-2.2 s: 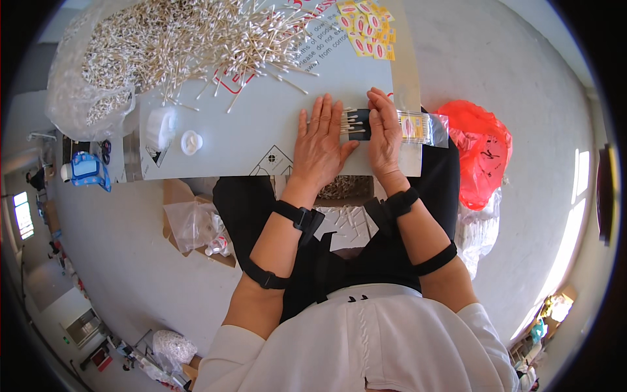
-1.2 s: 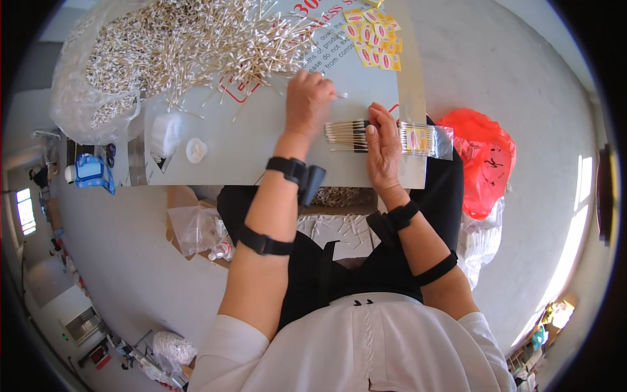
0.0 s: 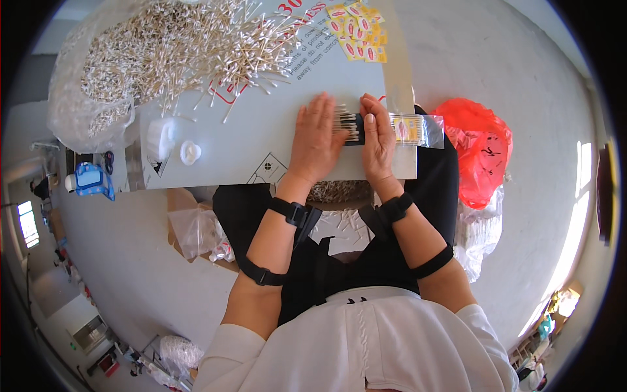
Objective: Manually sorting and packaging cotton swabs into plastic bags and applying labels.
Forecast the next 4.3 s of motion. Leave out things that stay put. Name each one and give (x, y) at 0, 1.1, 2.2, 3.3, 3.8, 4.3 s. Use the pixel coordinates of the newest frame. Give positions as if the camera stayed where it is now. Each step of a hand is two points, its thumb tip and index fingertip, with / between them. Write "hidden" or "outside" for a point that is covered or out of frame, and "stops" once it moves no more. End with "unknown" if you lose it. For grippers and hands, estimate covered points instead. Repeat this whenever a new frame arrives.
left hand: (345, 131)/(328, 96) (342, 140)/(340, 137) (341, 131)/(340, 130) (324, 107)/(316, 89) (338, 127)/(322, 98) (351, 150)/(329, 112)
right hand: (368, 114)/(364, 101) (378, 102)/(364, 91) unknown

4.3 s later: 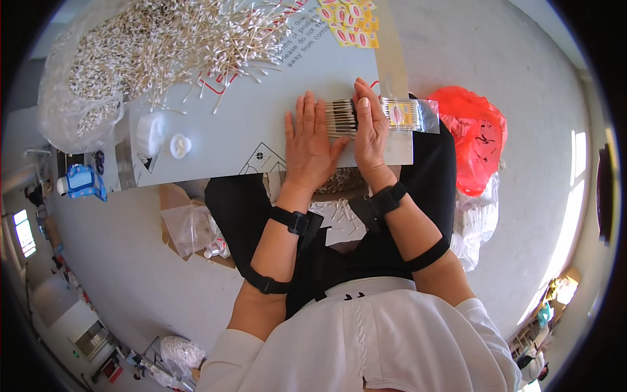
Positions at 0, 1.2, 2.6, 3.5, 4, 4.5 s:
left hand: (344, 137)/(320, 99) (321, 111)/(322, 110) (342, 134)/(332, 97) unknown
right hand: (363, 97)/(355, 83) (358, 105)/(359, 104) (366, 133)/(368, 130) (357, 133)/(357, 129) (356, 124)/(355, 119) (356, 125)/(356, 114)

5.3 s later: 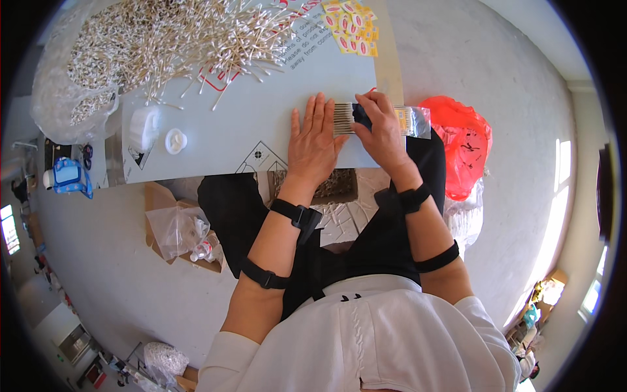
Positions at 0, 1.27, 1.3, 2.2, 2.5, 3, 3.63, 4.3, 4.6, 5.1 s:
clear plastic swab bag with yellow label: (409, 122) hidden hidden hidden (395, 119) (392, 119) (393, 119) (405, 117) stops
bunch of wooden cotton swabs: (340, 119) (366, 118) (366, 118) (371, 116) (373, 116) (375, 117) (376, 118) (377, 116) hidden hidden
left hand: (344, 135)/(329, 101) (371, 135)/(360, 99) (373, 135)/(361, 99) unknown

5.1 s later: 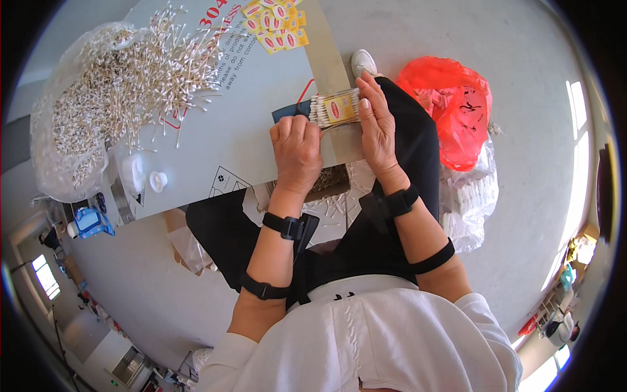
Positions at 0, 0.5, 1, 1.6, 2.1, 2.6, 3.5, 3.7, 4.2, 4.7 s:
left hand: (317, 133)/(315, 134) (306, 108)/(301, 99) (311, 95)/(310, 92) (313, 190)/(313, 185) (303, 107)/(295, 87) (296, 103)/(295, 81) (319, 106)/(302, 80) (317, 106)/(302, 80) (341, 107)/(319, 77) (329, 110)/(311, 83)
right hand: (361, 100)/(358, 81) (360, 101)/(356, 81) (330, 115)/(335, 92) (333, 112)/(335, 91) (356, 98)/(353, 77) (363, 95)/(357, 75) (378, 88)/(366, 82) (368, 88)/(358, 85) (366, 87)/(360, 93) (369, 87)/(360, 92)

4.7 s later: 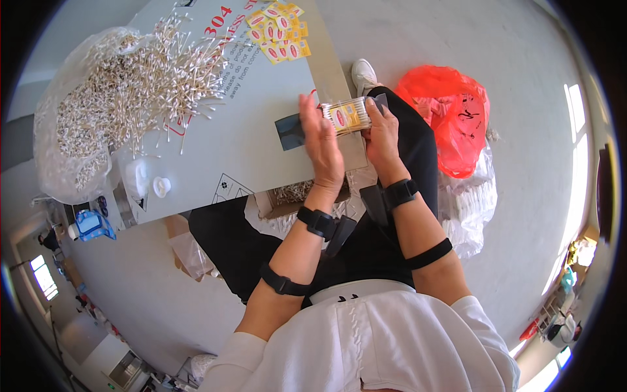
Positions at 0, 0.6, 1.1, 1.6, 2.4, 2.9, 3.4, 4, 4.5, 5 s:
clear plastic swab bag with yellow label: (350, 115) (366, 112) stops
small bunch of wooden cotton swabs: hidden hidden hidden (228, 114) (232, 111) (232, 111) (232, 111) (246, 124) (263, 126) (272, 135)
left hand: (332, 120)/(314, 93) (196, 146)/(183, 143) (232, 125)/(225, 114) (237, 120)/(233, 116) (202, 116)/(201, 121) (269, 184)/(268, 184) (210, 130)/(205, 113) (237, 133)/(232, 126) (248, 124)/(244, 104) (245, 111)/(242, 108)
right hand: (370, 97)/(361, 102) (327, 128)/(326, 122) (269, 138)/(267, 131) (270, 136)/(270, 132) (261, 114)/(263, 109) (288, 152)/(287, 150) (260, 136)/(260, 119) (265, 117)/(264, 113) (288, 135)/(277, 114) (292, 127)/(291, 125)

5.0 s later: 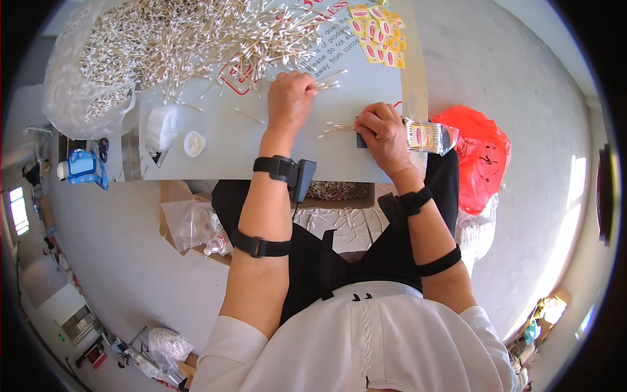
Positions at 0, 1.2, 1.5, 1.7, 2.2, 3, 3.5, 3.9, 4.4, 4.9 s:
small bunch of wooden cotton swabs: (341, 127) (328, 98) (330, 105) (344, 107) (358, 110) (344, 110) (347, 110) (342, 110) (346, 112) (347, 111)
left hand: (316, 93)/(315, 89) (281, 100)/(282, 97) (298, 83)/(298, 83) (326, 97)/(325, 92) (361, 127)/(347, 85) (342, 124)/(323, 88) (346, 127)/(328, 86) (333, 131)/(334, 127) (350, 132)/(333, 91) (351, 128)/(332, 90)
right hand: (361, 127)/(362, 124) (350, 91)/(351, 88) (348, 103)/(346, 100) (363, 105)/(359, 98) (383, 110)/(381, 96) (366, 115)/(369, 107) (370, 113)/(372, 110) (369, 125)/(371, 117) (367, 109)/(366, 97) (365, 128)/(368, 115)

